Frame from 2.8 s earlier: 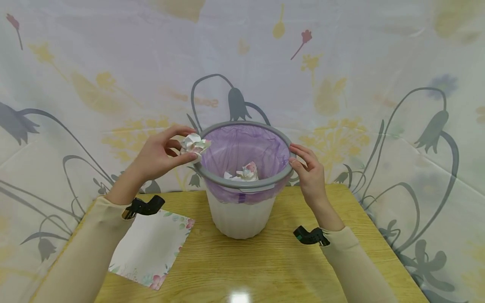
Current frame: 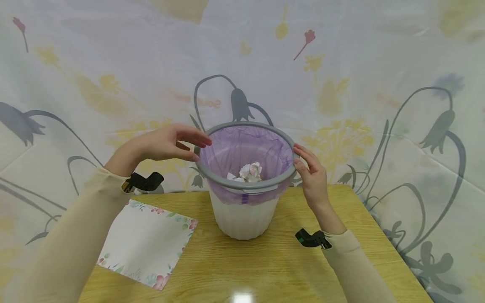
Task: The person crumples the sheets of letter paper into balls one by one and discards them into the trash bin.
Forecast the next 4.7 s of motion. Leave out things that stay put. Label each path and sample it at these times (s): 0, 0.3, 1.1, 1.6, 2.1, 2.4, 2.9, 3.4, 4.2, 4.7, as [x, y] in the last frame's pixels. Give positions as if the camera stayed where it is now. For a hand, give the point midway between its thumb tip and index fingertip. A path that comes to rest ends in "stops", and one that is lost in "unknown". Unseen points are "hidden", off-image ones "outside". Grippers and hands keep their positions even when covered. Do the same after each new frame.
floral-bordered letter paper: [145, 243] [145, 243] [145, 243] [145, 243] [143, 242] [147, 243] [157, 244] [163, 242] [163, 242] [172, 241]
left hand: [207, 151] [192, 154] [169, 200] [167, 228] [175, 239] [180, 241] [188, 237] [169, 231] [169, 231] [190, 226]
right hand: [296, 154] [297, 154] [296, 185] [279, 219] [254, 240] [240, 247] [218, 250] [212, 248] [203, 251] [195, 252]

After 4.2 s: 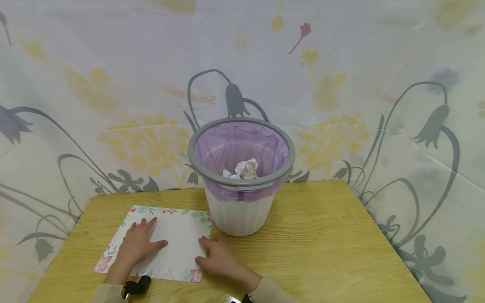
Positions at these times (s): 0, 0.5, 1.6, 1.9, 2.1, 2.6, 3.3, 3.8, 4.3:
floral-bordered letter paper: [158, 242] [167, 240] [184, 235] [189, 238] [191, 246] [193, 247] [199, 243] [200, 255] [195, 245]
left hand: [164, 229] [185, 224] [189, 216] [190, 216] [194, 216] [197, 227] [200, 227] [210, 243] [208, 234]
right hand: [199, 249] [191, 250] [204, 237] [211, 239] [210, 241] [210, 228] [211, 233] stops

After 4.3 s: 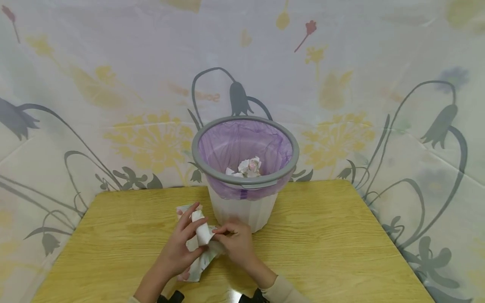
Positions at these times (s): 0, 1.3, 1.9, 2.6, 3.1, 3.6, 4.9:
left hand: [211, 232] [201, 226] [198, 225] [198, 227] [203, 228] [204, 229] [205, 240]
right hand: [214, 234] [212, 236] [209, 237] [204, 237] [207, 235] [210, 235] [214, 237]

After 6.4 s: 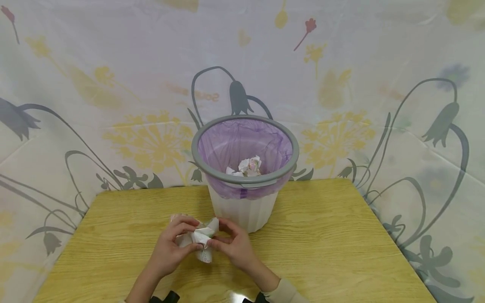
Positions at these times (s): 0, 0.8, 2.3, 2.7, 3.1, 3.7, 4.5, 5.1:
floral-bordered letter paper: [199, 237] [196, 227] [198, 233] [201, 235] [203, 236] [202, 239] [199, 248] [200, 245]
left hand: [204, 239] [202, 225] [204, 227] [206, 232] [208, 233] [207, 237] [205, 245] [208, 237]
right hand: [212, 230] [215, 231] [214, 233] [214, 234] [214, 231] [215, 233] [205, 239] [210, 236]

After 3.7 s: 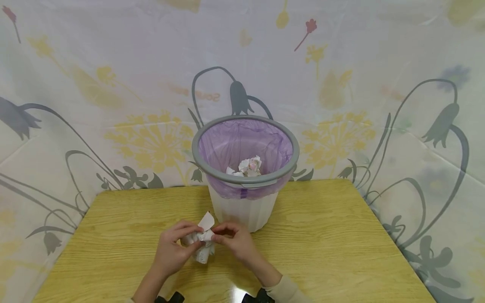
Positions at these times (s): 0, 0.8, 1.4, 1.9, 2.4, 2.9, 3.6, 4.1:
right hand: [215, 233] [206, 239] [210, 236] [215, 233] [222, 230] [226, 229] [221, 236] [221, 230]

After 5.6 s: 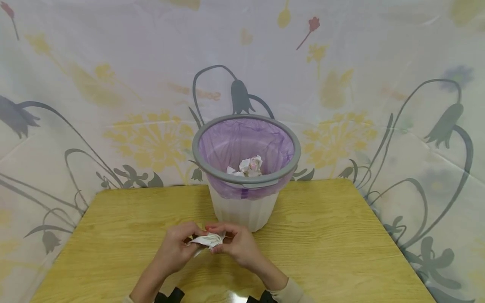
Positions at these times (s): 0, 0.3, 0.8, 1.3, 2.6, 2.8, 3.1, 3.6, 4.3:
floral-bordered letter paper: [208, 241] [209, 241] [208, 234] [212, 239] [220, 233] [220, 230] [219, 231] [219, 235] [216, 240]
left hand: [210, 239] [213, 241] [210, 230] [205, 234] [223, 238] [220, 238] [219, 240] [219, 241] [224, 238]
right hand: [211, 241] [212, 240] [215, 232] [220, 231] [223, 227] [226, 221] [225, 223] [224, 227] [222, 229]

